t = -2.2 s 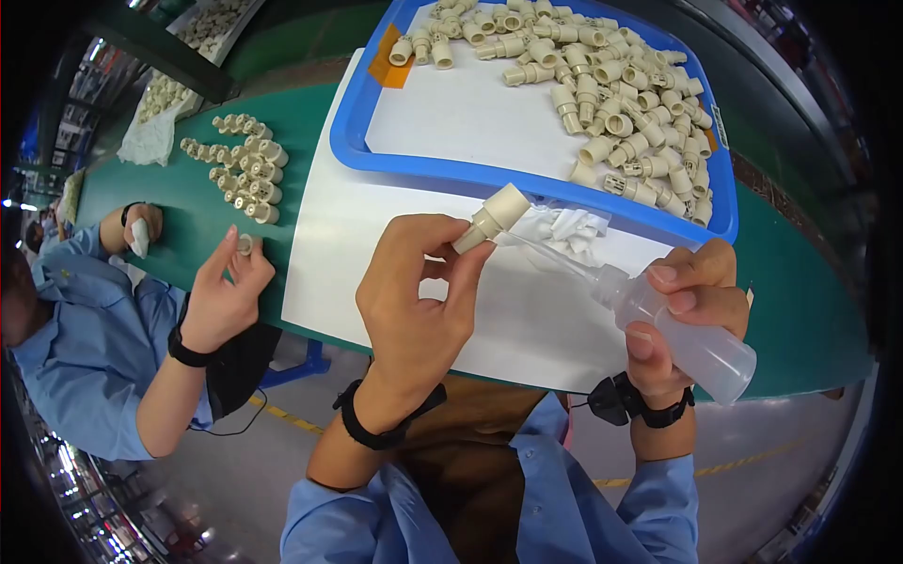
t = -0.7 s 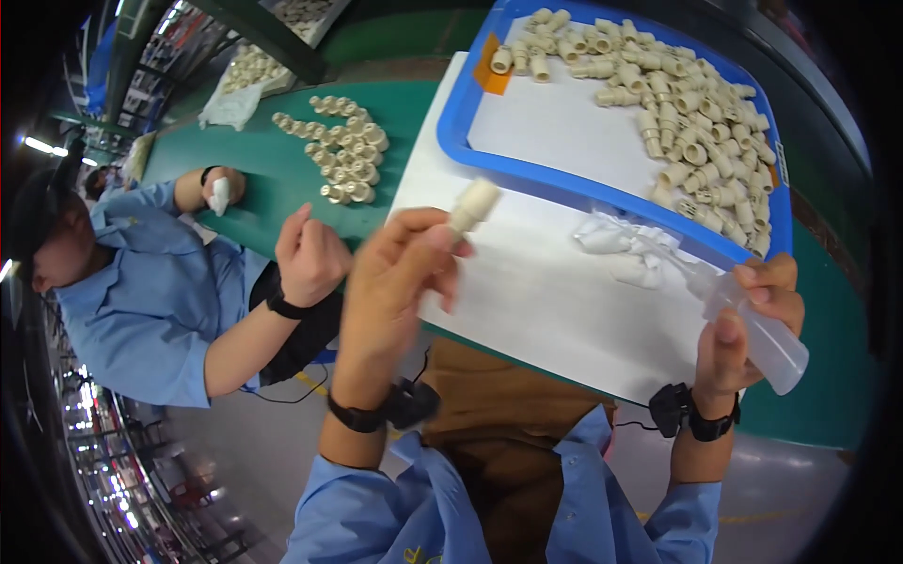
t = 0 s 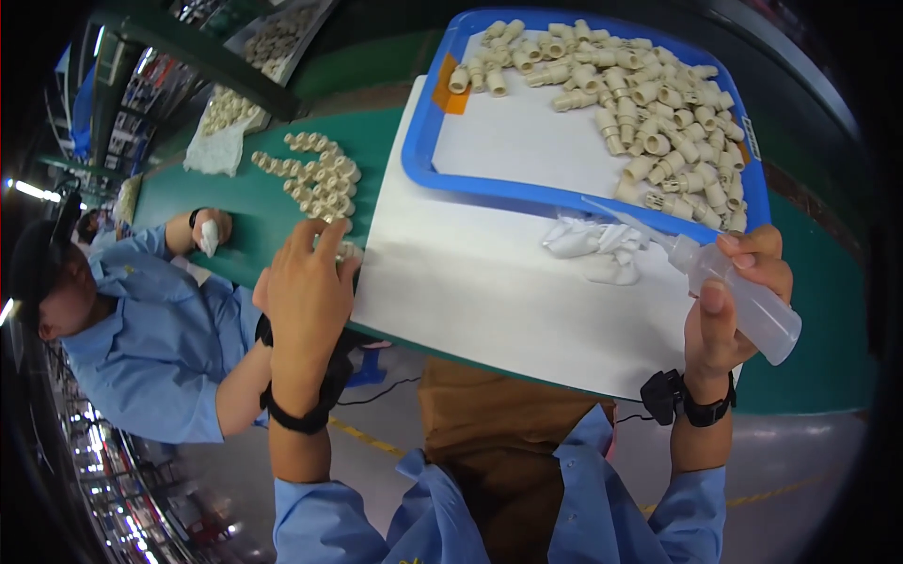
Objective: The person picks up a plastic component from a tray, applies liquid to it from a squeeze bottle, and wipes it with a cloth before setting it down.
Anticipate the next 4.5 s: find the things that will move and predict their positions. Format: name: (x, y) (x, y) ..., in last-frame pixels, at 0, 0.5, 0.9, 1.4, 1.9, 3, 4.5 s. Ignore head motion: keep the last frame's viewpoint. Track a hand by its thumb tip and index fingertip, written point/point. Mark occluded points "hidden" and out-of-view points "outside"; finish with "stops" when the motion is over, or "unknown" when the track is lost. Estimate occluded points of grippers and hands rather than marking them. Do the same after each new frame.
translucent squeeze bottle: (739, 298) (797, 270) (801, 264) (797, 258) (800, 255) (784, 247) (775, 243)
left hand: (348, 259)/(343, 231) (563, 102)/(534, 65) (622, 36)/(592, 24) (618, 58)/(587, 48) (591, 102)/(576, 106) (538, 39)/(513, 28) (574, 113)/(573, 92)
right hand: (711, 291)/(737, 254) (796, 250)/(811, 230) (807, 257)/(815, 240) (805, 256)/(809, 237) (802, 244)/(810, 227) (777, 237)/(787, 222) (761, 219)/(775, 205)

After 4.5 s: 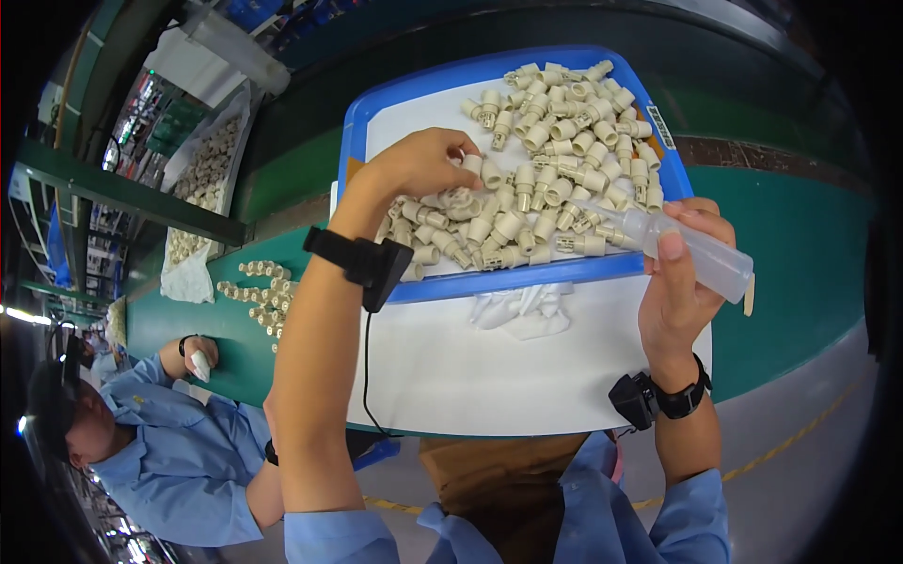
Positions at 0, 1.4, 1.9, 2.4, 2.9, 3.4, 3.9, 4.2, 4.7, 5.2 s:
translucent squeeze bottle: (691, 255) (573, 320) (572, 376) (575, 317) (609, 351) (576, 396) (579, 399) (579, 397) (581, 397) (624, 357)
cream plastic component: hidden (409, 363) (415, 339) (430, 321) (435, 342) (448, 340) (441, 339) (439, 335) (437, 335) (300, 365)
left hand: (474, 182)/(472, 156) (404, 384)/(395, 373) (414, 364)/(394, 364) (423, 346)/(424, 320) (434, 367)/(412, 358) (445, 366)/(425, 365) (442, 366)/(417, 360) (431, 364)/(419, 352) (399, 357)/(430, 352) (293, 384)/(286, 374)
right hand: (667, 239)/(684, 213) (543, 344)/(555, 276) (536, 400)/(558, 341) (545, 327)/(546, 304) (580, 372)/(605, 307) (532, 411)/(558, 377) (533, 408)/(558, 379) (532, 405)/(557, 377) (534, 405)/(560, 379) (582, 376)/(608, 323)

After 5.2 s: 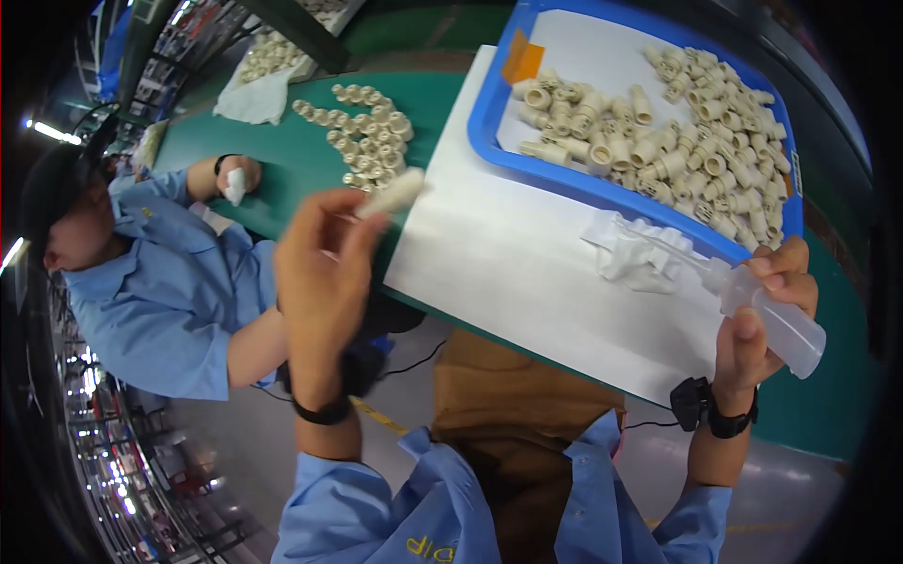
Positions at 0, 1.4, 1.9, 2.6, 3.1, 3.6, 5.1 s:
translucent squeeze bottle: (772, 319) (799, 288) (752, 338) (734, 337) (740, 340) (740, 344) (775, 280)
cream plastic component: (392, 195) (335, 194) (335, 194) (335, 194) (335, 194) hidden hidden
cream plastic component: hidden (574, 92) (556, 212) (582, 223) (573, 215) (570, 218) (344, 216)
left hand: (373, 215)/(367, 201) (568, 121)/(555, 109) (547, 244)/(540, 222) (564, 250)/(562, 239) (563, 250)/(546, 227) (528, 222)/(563, 230) (551, 88)/(538, 78)
right hand: (732, 322)/(765, 283) (775, 260)/(797, 234) (705, 344)/(751, 308) (674, 330)/(725, 306) (680, 333)/(733, 312) (680, 338)/(732, 315) (738, 262)/(770, 242)

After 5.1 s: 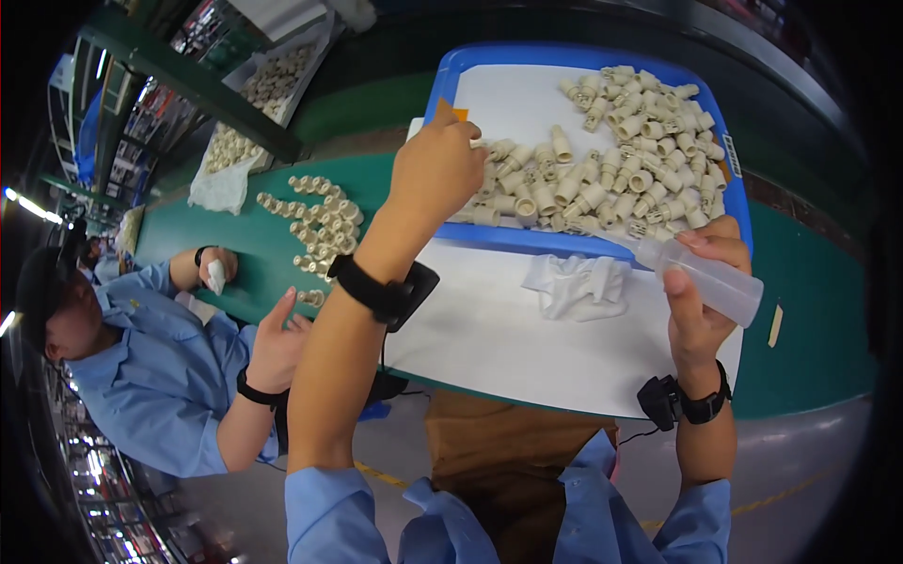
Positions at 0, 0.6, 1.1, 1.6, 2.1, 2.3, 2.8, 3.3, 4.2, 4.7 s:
translucent squeeze bottle: (707, 281) (707, 327) (664, 352) (669, 354) (670, 355) (668, 356) (669, 346) (676, 310) (700, 277) (699, 282)
cream plastic component: hidden (474, 229) (507, 288) (510, 287) (508, 283) (504, 284) (477, 290) (311, 305) (331, 279) (331, 279)
left hand: (479, 154)/(467, 146) (460, 260)/(454, 241) (497, 316)/(494, 303) (504, 319)/(490, 302) (478, 304)/(495, 299) (470, 299)/(502, 299) (444, 306)/(475, 308) (304, 303)/(303, 292) (467, 142)/(461, 124) (438, 159)/(437, 148)
right hand: (663, 276)/(695, 247) (657, 331)/(698, 295) (609, 378)/(651, 334) (614, 369)/(652, 336) (615, 364)/(652, 337) (615, 366)/(652, 339) (619, 356)/(658, 325) (634, 318)/(663, 279) (657, 271)/(686, 244) (661, 274)/(686, 246)

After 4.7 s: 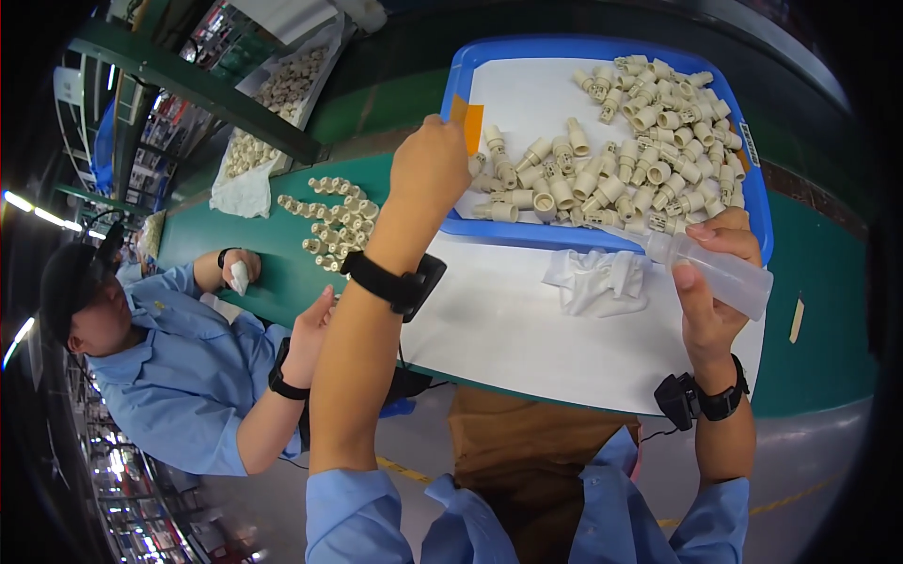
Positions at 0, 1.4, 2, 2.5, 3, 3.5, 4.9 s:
translucent squeeze bottle: (717, 276) (686, 350) (691, 350) (692, 350) (709, 327) (703, 314) (730, 281)
cream plastic component: hidden (527, 283) (524, 279) (527, 281) (453, 294) (355, 309) hidden
left hand: (452, 157)/(451, 146) (523, 305)/(516, 298) (521, 303)/(512, 287) (492, 291)/(524, 297) (433, 307)/(457, 303) (344, 311)/(348, 296) (457, 201)/(455, 192)
right hand: (678, 269)/(703, 239) (626, 360)/(668, 328) (633, 357)/(673, 329) (635, 357)/(675, 328) (668, 338)/(703, 299) (663, 328)/(689, 284) (687, 274)/(716, 246)

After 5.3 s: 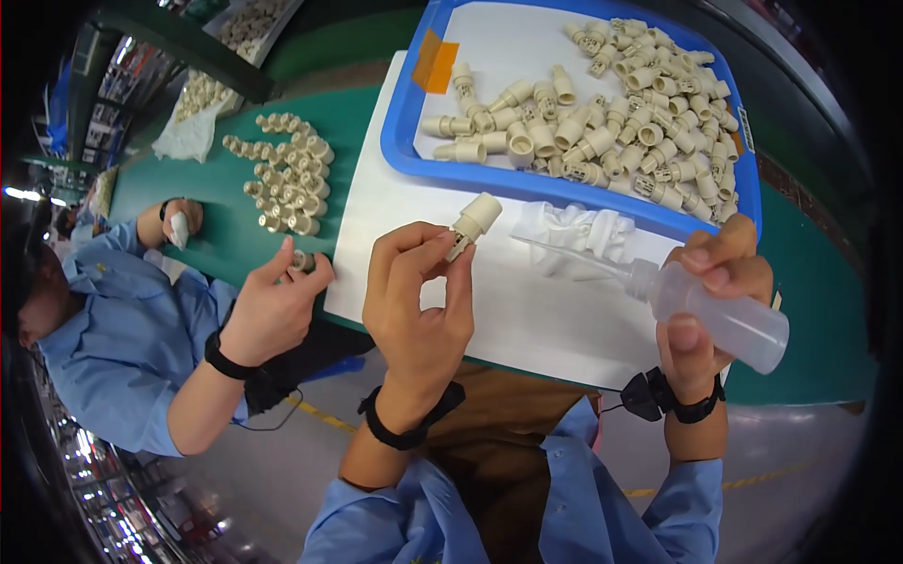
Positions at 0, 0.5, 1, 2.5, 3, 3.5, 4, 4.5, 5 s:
translucent squeeze bottle: (717, 314) (699, 335) (701, 338) (705, 326) (713, 306) (751, 266) (745, 282) (738, 301) (696, 344)
cream plastic component: (473, 224) (511, 246) (500, 240) (302, 241) (318, 236) (312, 242) (306, 248) (301, 254) (301, 254)
cream plastic component: hidden hidden hidden hidden hidden hidden hidden (462, 245) (493, 240)
left hand: (468, 251)/(451, 241) (500, 277)/(492, 272) (492, 273)/(468, 258) (311, 253)/(300, 239) (325, 233)/(323, 213) (468, 127)/(486, 113) (440, 120)/(451, 110) (450, 270)/(445, 256) (476, 270)/(468, 261)
right hand: (665, 323)/(707, 277) (628, 343)/(686, 309) (633, 353)/(684, 313) (649, 333)/(694, 296) (659, 304)/(703, 264) (719, 239)/(750, 214) unknown

